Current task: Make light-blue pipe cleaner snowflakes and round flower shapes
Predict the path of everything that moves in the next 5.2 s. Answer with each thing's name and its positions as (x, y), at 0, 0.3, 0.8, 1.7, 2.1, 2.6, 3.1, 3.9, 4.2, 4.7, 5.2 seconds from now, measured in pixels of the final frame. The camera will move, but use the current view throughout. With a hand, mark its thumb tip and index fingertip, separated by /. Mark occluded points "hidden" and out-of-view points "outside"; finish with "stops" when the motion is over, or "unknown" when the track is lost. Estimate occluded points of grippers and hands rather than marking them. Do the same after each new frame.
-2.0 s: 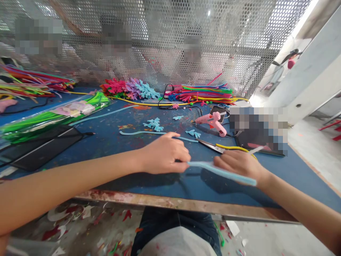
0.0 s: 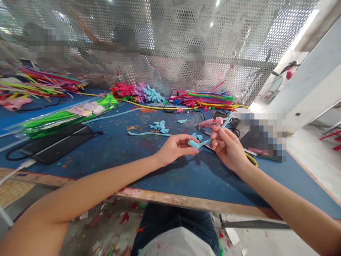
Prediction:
light-blue pipe cleaner with coiled end: (202, 143) (207, 145) (203, 144) (203, 145) (202, 145) (201, 145) (204, 146) (200, 146) (195, 144) (195, 147) (196, 148)
left hand: (198, 151)/(198, 144) (197, 149)/(197, 146) (193, 146)/(191, 147) (193, 151)/(195, 146) (192, 151)/(195, 145) (193, 151)/(194, 146) (199, 153)/(196, 149) (199, 151)/(198, 147) (197, 147)/(195, 143) (199, 154)/(198, 149) (192, 142)/(195, 142)
right hand: (221, 130)/(215, 130) (225, 128)/(220, 128) (220, 131)/(216, 129) (203, 150)/(199, 147) (203, 148)/(199, 148) (205, 146)/(201, 147) (222, 131)/(217, 130) (224, 135)/(216, 147) (208, 152)/(213, 164) (204, 156)/(200, 162) (200, 158)/(195, 160)

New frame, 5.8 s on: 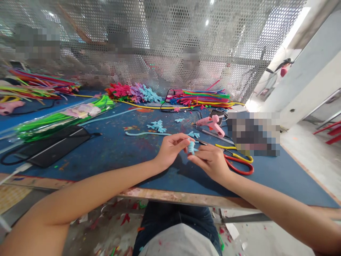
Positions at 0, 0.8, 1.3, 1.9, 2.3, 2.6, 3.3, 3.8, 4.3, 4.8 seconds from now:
light-blue pipe cleaner with coiled end: (192, 148) (187, 159) (192, 147) (197, 144) (199, 142) (199, 143) (198, 144) (198, 143) (196, 144) (196, 147)
left hand: (190, 141)/(192, 142) (196, 146)/(194, 155) (194, 142)/(199, 140) (194, 147)/(193, 147) (196, 147)/(194, 149) (196, 149)/(194, 151) (195, 145)/(196, 143) (195, 145)/(196, 142) (193, 145)/(196, 143) (192, 148)/(195, 147)
right hand: (190, 159)/(194, 163) (197, 150)/(196, 150) (203, 139)/(204, 143) (215, 128)/(216, 135) (222, 123)/(223, 129) (222, 122)/(223, 129) (203, 147)/(200, 145) (203, 146)/(200, 144) (201, 146)/(198, 145) (201, 152)/(196, 151)

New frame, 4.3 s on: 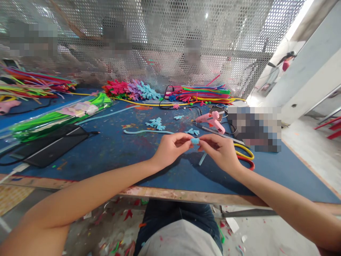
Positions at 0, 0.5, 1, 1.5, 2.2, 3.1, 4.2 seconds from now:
light-blue pipe cleaner with coiled end: (196, 142) (196, 145) (196, 147) (204, 142) (209, 158) (209, 166) (208, 142)
left hand: (192, 143)/(195, 141) (191, 146)/(195, 144) (192, 145)/(196, 144) (200, 142)/(202, 141) (207, 154)/(206, 156) (205, 162)/(212, 166) (210, 145)/(210, 143)
right hand: (201, 144)/(198, 142) (200, 149)/(195, 148) (201, 151)/(198, 153) (210, 144)/(207, 145) (215, 156)/(208, 158) (213, 163)/(210, 166) (210, 146)/(208, 155)

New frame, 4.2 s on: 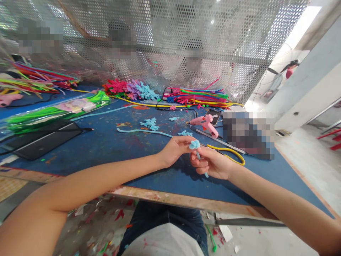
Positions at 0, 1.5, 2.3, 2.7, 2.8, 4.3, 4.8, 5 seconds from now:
light-blue pipe cleaner with coiled end: (195, 146) (191, 154) (193, 161) (191, 163) (191, 164) (193, 147) (195, 144) (195, 145)
left hand: (197, 149)/(198, 147) (193, 152)/(192, 153) (191, 157)/(189, 157) (190, 160)/(192, 160) (191, 161)/(191, 162) (194, 146)/(192, 149) (195, 145)/(195, 143) (194, 145)/(195, 145)
right hand: (196, 149)/(195, 158) (198, 152)/(195, 150) (195, 156)/(194, 153) (194, 162)/(196, 157) (194, 164)/(197, 160) (196, 149)/(202, 144) (195, 149)/(194, 146) (195, 149)/(192, 146)

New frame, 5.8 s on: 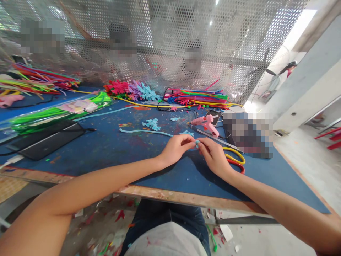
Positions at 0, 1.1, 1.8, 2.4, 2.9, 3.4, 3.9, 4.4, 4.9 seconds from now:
light-blue pipe cleaner with coiled end: (197, 143) (195, 153) (198, 152) (197, 151) (196, 151) (197, 149) (196, 148) stops
left hand: (197, 144)/(197, 146) (196, 149)/(195, 152) (200, 151)/(198, 149) (198, 148)/(197, 148) (198, 145)/(196, 147) (199, 145)/(198, 146) (195, 146)/(195, 148) (198, 143)/(197, 144) (198, 148)/(198, 147)
right hand: (200, 145)/(193, 143) (202, 153)/(198, 153) (202, 151)/(201, 153) (201, 148)/(199, 148) (202, 150)/(198, 149) (201, 145)/(201, 147) (201, 150)/(199, 149) (201, 143)/(200, 145) (202, 144)/(204, 146)

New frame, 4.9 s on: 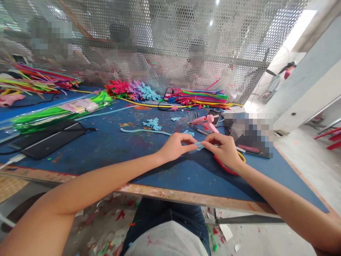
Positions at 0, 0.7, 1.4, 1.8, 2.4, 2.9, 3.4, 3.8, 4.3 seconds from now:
left hand: (199, 147)/(198, 147) (198, 144)/(198, 145) (198, 146)/(199, 146) (198, 147)/(199, 147) (198, 144)/(198, 146) (198, 145)/(198, 146) (196, 139)/(195, 139) (199, 147)/(199, 147) (195, 138)/(194, 138)
right hand: (203, 144)/(205, 146) (203, 146)/(201, 147) (201, 148)/(201, 149) (199, 145)/(201, 148) (198, 147)/(200, 150) (200, 146)/(202, 149) (213, 131)/(209, 128) (213, 132)/(212, 132) (208, 138)/(208, 140)

